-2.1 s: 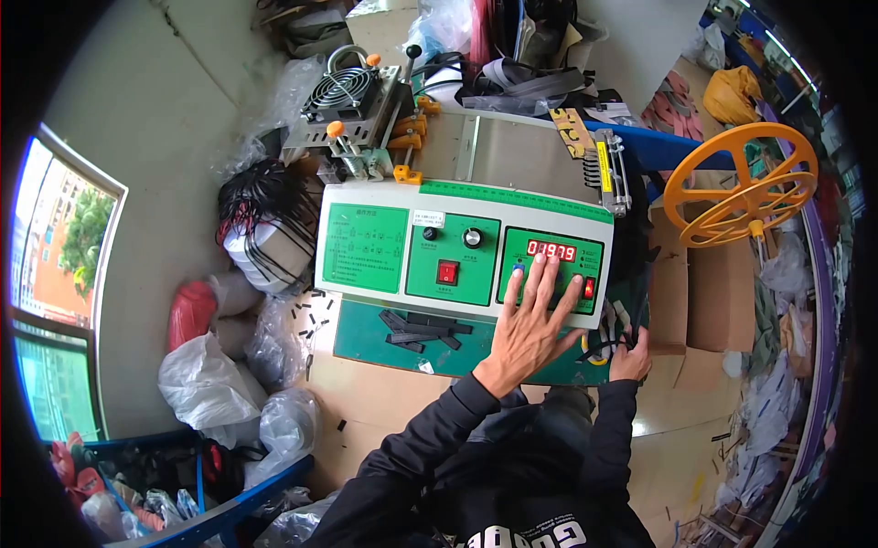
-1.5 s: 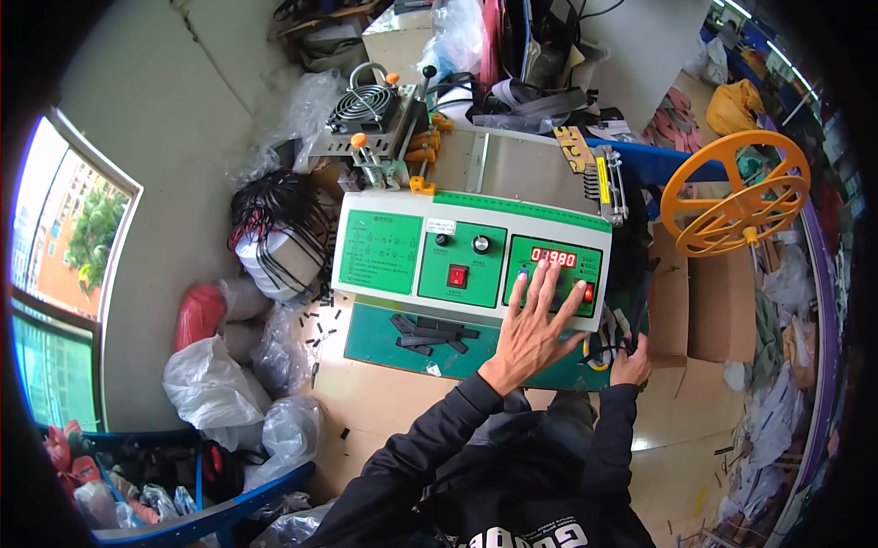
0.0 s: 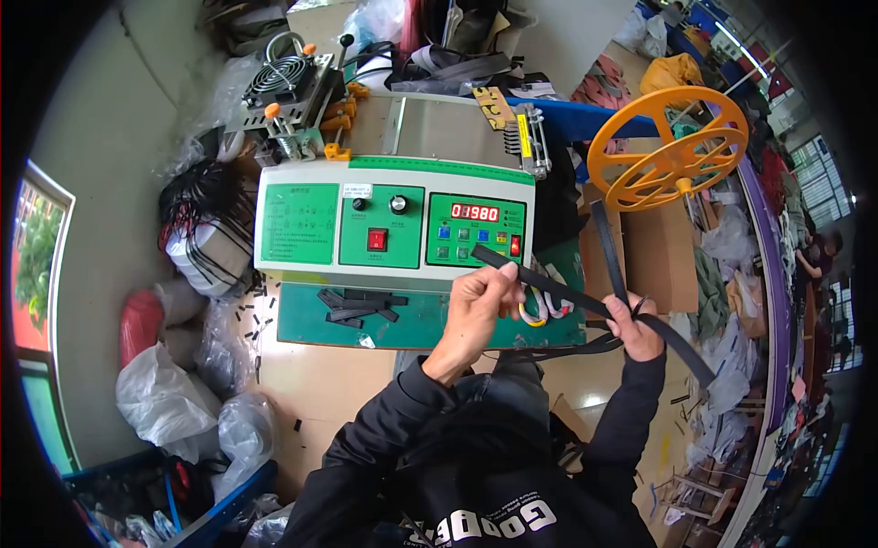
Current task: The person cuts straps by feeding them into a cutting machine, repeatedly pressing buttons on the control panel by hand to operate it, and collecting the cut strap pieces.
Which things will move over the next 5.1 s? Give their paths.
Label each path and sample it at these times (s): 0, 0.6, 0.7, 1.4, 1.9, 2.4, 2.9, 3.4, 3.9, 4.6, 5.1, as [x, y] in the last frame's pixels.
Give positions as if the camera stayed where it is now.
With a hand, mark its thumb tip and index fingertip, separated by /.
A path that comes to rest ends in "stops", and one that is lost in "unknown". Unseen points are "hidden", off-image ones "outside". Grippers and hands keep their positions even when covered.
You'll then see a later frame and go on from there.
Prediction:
black webbing strap: [576, 297] [554, 183] [515, 139] [441, 99] [431, 94] [430, 104] [421, 100] [389, 99] [402, 102] [405, 111] [403, 116]
bunch of black webbing straps: [613, 267] [596, 161] [568, 123] [475, 46] [458, 38] [454, 48] [445, 49] [412, 43] [417, 58] [423, 67] [426, 78]
left hand: [512, 271]/[520, 296] [440, 167]/[460, 179] [412, 145]/[434, 147] [373, 236]/[399, 229] [397, 249]/[422, 244] unknown
right hand: [613, 303]/[603, 311] [614, 194]/[611, 203] [586, 144]/[589, 158] [482, 88]/[501, 97] [467, 79]/[490, 83] [471, 82]/[496, 82] [461, 85]/[488, 84] [422, 81]/[438, 90] [425, 86]/[444, 96] [436, 100]/[453, 111] [435, 110]/[456, 121]

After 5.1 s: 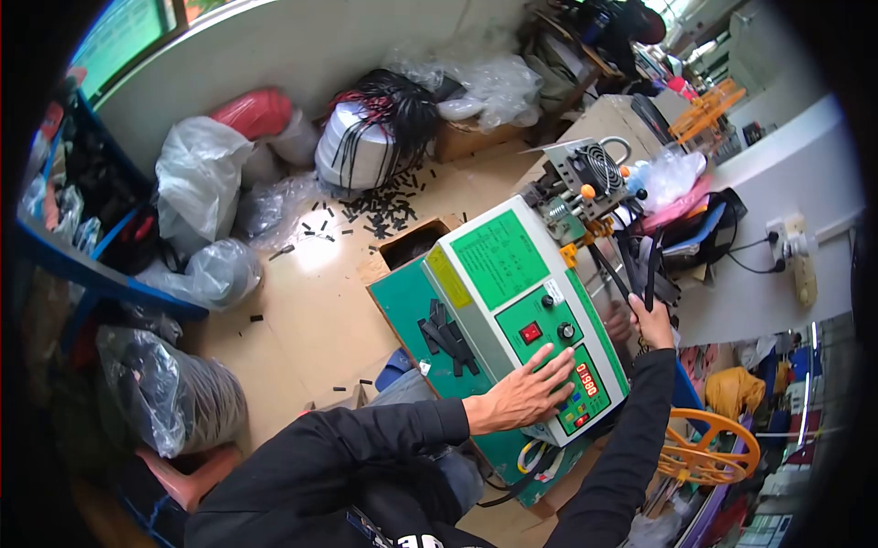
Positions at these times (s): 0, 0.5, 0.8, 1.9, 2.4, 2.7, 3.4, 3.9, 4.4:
black webbing strap: [615, 278] [611, 275] [612, 276] [635, 320] [648, 340] [646, 337] [645, 331] [655, 349] [640, 317]
bunch of black webbing straps: [650, 277] [649, 275] [650, 276] [706, 351] [684, 437] [669, 422] [631, 455] [613, 468] [605, 457]
right hand: [634, 299]/[633, 318] [633, 297]/[631, 316] [633, 299]/[631, 314] [694, 368]/[695, 369] [670, 434]/[664, 438] [655, 420]/[654, 420] [616, 453]/[615, 452] [600, 470]/[594, 469] [594, 459]/[585, 460]

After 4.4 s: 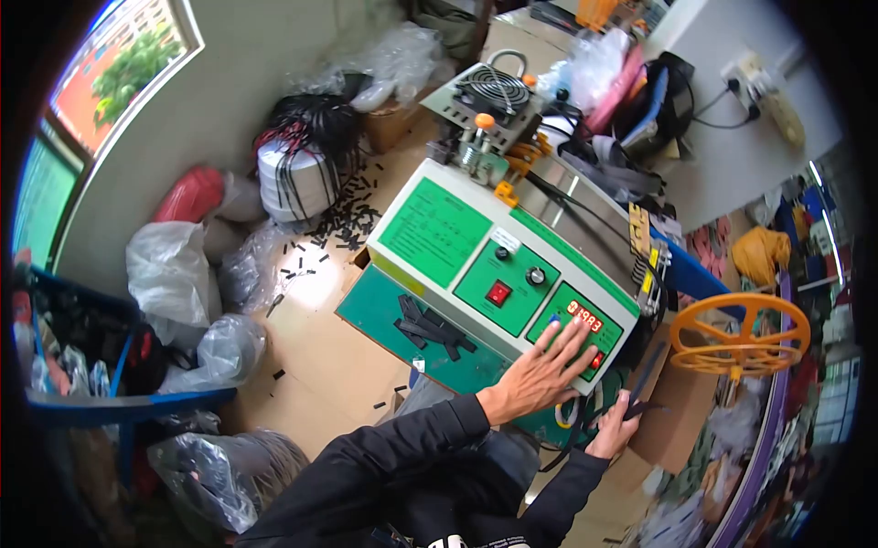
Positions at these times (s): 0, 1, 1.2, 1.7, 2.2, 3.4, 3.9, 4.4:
black webbing strap: [610, 230] [549, 229] [552, 226] [551, 222] [557, 225] [531, 213] stops

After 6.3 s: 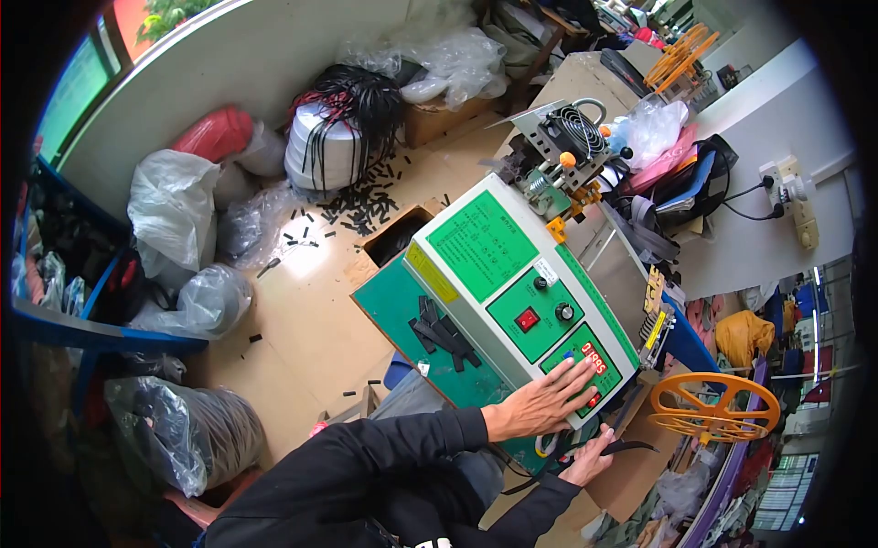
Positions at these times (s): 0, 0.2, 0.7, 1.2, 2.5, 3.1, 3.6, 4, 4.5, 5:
black webbing strap: hidden hidden hidden hidden [712, 285] [609, 234] [590, 226] stops
bunch of black webbing straps: [620, 445] [620, 445] [618, 446] [621, 456] [739, 314] [636, 213] [611, 196] stops
left hand: [567, 428]/[594, 387] [565, 429]/[593, 386] [565, 429]/[596, 387] [563, 427]/[598, 392] [562, 430]/[580, 410] [544, 427]/[561, 409] [544, 411]/[573, 380] [564, 404]/[589, 370] [566, 404]/[584, 367] [560, 404]/[580, 366]
right hand: [613, 434]/[601, 427] [612, 433]/[601, 427] [613, 435]/[600, 429] [615, 444]/[604, 436] [730, 321]/[733, 316] [628, 243]/[631, 260] [598, 224]/[603, 238] [601, 222]/[606, 240] [601, 221]/[608, 240] [599, 214]/[604, 237]

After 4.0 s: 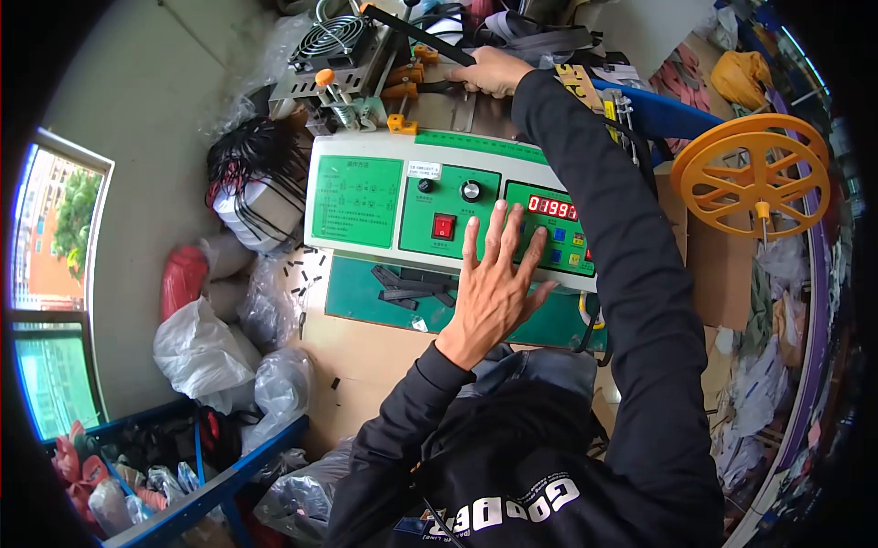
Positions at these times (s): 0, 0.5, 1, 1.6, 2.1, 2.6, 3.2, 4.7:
black webbing strap: [439, 88] [447, 84] [462, 81] [458, 80] [458, 79] [531, 107] [550, 105] [569, 106]
bunch of black webbing straps: [436, 44] [433, 41] [427, 40] [426, 43] [435, 45] [560, 40] [687, 218] [683, 284]
left hand: [547, 283]/[543, 231] [545, 283]/[531, 233] [536, 288]/[522, 236] unknown
right hand: [447, 76]/[469, 86] [443, 76]/[468, 86] [433, 73]/[461, 86] [427, 73]/[461, 88] [433, 72]/[465, 90] [551, 65]/[564, 82] [663, 208]/[650, 212] [644, 270]/[628, 265]

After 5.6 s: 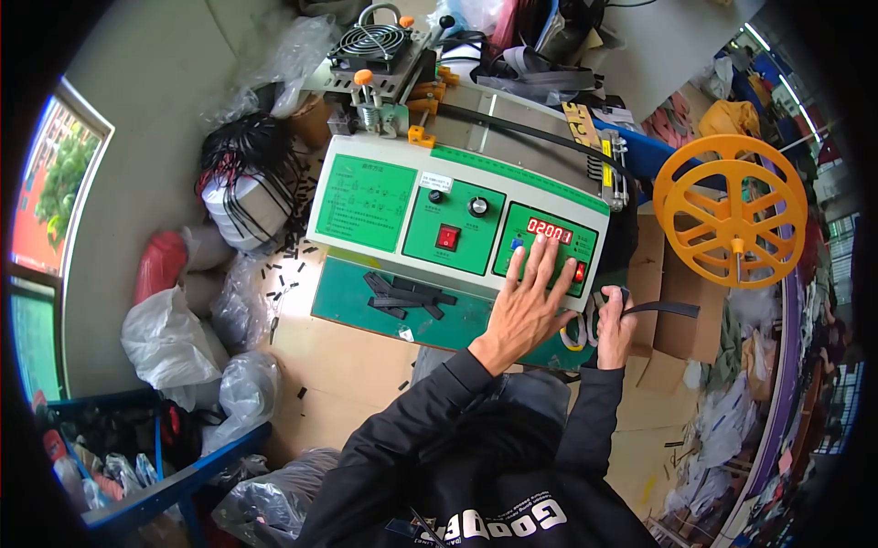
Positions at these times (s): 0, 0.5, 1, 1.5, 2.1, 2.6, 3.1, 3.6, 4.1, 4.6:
black webbing strap: [562, 141] [565, 147] [575, 148] [551, 137] [481, 131] stops

